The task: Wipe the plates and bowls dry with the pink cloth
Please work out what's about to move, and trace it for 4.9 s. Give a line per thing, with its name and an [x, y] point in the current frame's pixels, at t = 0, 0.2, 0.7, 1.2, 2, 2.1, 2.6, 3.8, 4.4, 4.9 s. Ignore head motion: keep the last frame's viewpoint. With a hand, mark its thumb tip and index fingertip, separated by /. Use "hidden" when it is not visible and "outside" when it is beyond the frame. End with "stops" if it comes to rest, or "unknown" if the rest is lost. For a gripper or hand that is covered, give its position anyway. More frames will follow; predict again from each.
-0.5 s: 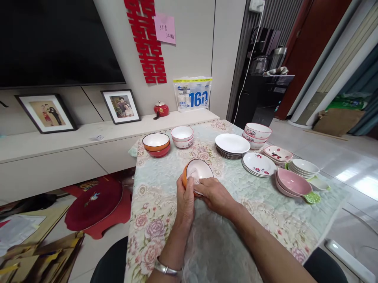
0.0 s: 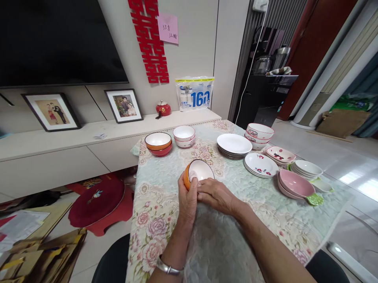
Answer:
orange bowl with white interior: [198, 174] [198, 176] [202, 182] [206, 187] [210, 192] [204, 186] [208, 181] [204, 189] [203, 186] [198, 184]
pink cloth: [193, 176] [199, 178] [213, 163] [202, 159] hidden hidden hidden [208, 169] [215, 170] [215, 170]
left hand: [193, 177]/[187, 171] [193, 177]/[187, 170] [192, 179]/[196, 175] [193, 179]/[197, 175] [196, 181]/[201, 177] [191, 179]/[194, 175] [196, 180]/[194, 170] [196, 184]/[192, 174] [194, 184]/[193, 174] [186, 185]/[182, 177]
right hand: [197, 196]/[193, 198] [204, 187]/[201, 185] [221, 166]/[216, 158] [220, 166]/[214, 164] [217, 166]/[208, 170] [216, 167]/[209, 168] [212, 176]/[214, 167] [210, 178]/[209, 169] [215, 179]/[211, 168] [202, 186]/[200, 180]

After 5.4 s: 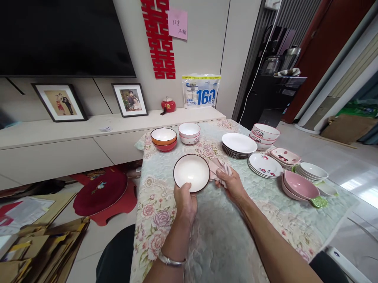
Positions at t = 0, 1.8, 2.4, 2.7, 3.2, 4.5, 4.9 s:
orange bowl with white interior: [191, 173] [203, 170] [204, 169] [204, 168] [205, 169] stops
pink cloth: [220, 167] [207, 182] [212, 186] [207, 168] [208, 183] [205, 173] [205, 173]
left hand: [192, 183]/[184, 171] [203, 175]/[191, 166] unknown
right hand: [215, 170]/[214, 168] [201, 189]/[198, 188] [205, 187]/[203, 191] [209, 189]/[200, 187] [203, 189]/[200, 185] [204, 188]/[201, 186] [204, 188]/[203, 186]

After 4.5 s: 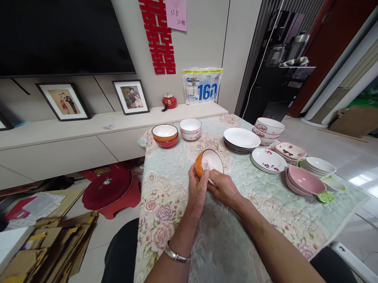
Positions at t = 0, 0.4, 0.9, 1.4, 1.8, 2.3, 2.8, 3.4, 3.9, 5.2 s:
orange bowl with white interior: [209, 164] [209, 165] [209, 165] [209, 165] [209, 165] [209, 166] [207, 166] [206, 167] [206, 167] [216, 176]
pink cloth: [207, 168] [207, 168] [207, 169] [207, 168] [207, 168] [207, 174] [212, 180] [213, 181] [205, 170] [227, 160]
left hand: [205, 169]/[198, 163] [205, 169]/[198, 163] [205, 169]/[197, 163] [205, 169]/[197, 163] [205, 169]/[197, 163] [203, 169]/[198, 164] [208, 171]/[195, 162] [207, 171]/[194, 162] [205, 170]/[194, 162] [207, 174]/[203, 178]
right hand: [205, 184]/[202, 181] [206, 183]/[204, 181] [206, 183]/[205, 182] [206, 183]/[204, 182] [206, 183]/[205, 182] [204, 187]/[202, 184] [206, 182]/[204, 183] [205, 183]/[203, 184] [205, 186]/[203, 187] [236, 157]/[226, 157]

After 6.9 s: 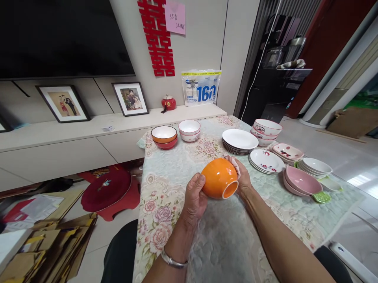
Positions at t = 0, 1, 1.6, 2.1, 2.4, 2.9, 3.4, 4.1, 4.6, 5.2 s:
orange bowl with white interior: [219, 178] [216, 180] [221, 184] [211, 183] [219, 178] [219, 184] [216, 180] [220, 186] [215, 184] [221, 185]
pink cloth: hidden [224, 165] [234, 166] [211, 169] [232, 163] [229, 166] [223, 165] [233, 167] [221, 168] [234, 165]
left hand: [204, 175]/[203, 183] [208, 179]/[203, 186] [212, 181]/[210, 185] [212, 180]/[209, 182] [209, 180]/[208, 183] [213, 182]/[207, 189] [212, 180]/[207, 187] [213, 181]/[207, 189] [211, 179]/[207, 187] [211, 179]/[209, 186]

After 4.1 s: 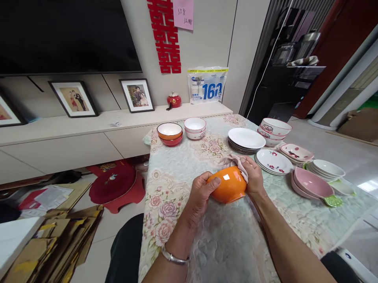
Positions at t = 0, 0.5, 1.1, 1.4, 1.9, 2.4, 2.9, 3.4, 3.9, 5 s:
orange bowl with white interior: [227, 185] [222, 182] [228, 183] [222, 181] [221, 177] [228, 181] [216, 182] [224, 175] [225, 179] [227, 179]
pink cloth: [240, 166] [228, 167] [241, 165] [230, 166] [231, 163] [241, 163] [218, 168] [240, 161] stops
left hand: [220, 179]/[213, 187] [218, 177]/[213, 185] [218, 177]/[215, 184] [218, 177]/[210, 186] [215, 176]/[212, 183] [219, 178]/[222, 178] [219, 177]/[215, 178] [215, 177]/[214, 176] [220, 179]/[218, 180] [216, 179]/[218, 175]
right hand: [240, 159]/[234, 158] [231, 167]/[225, 160] [240, 157]/[237, 161] [233, 165]/[227, 159] [235, 161]/[228, 154] [239, 157]/[235, 158] [225, 174]/[219, 162] [237, 156]/[230, 154] [239, 157]/[234, 156] [240, 156]/[233, 156]

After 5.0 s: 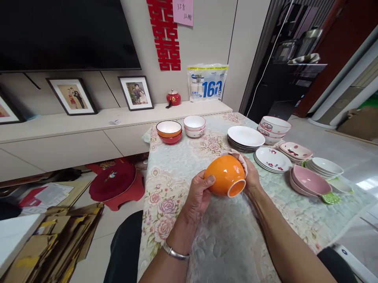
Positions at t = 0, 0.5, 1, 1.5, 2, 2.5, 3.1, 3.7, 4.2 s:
orange bowl with white interior: [225, 176] [220, 172] [219, 171] [217, 170] [218, 172] [218, 174] [215, 170] [214, 169] [222, 179]
pink cloth: [241, 160] [240, 172] [239, 183] [236, 185] [235, 186] [234, 191] [231, 186] [232, 156] [224, 160]
left hand: [214, 176]/[217, 172] [207, 171]/[211, 166] [203, 169]/[207, 163] [201, 168]/[204, 162] [202, 169]/[205, 163] [201, 167]/[205, 163] [201, 166]/[204, 162] [209, 171]/[204, 174] [226, 182]/[216, 185]
right hand: [239, 153]/[232, 153] [231, 160]/[229, 164] [234, 156]/[231, 164] [233, 158]/[232, 166] [233, 156]/[231, 161] [231, 158]/[230, 163] [231, 159]/[230, 165] [232, 159]/[228, 154] [234, 159]/[227, 155]

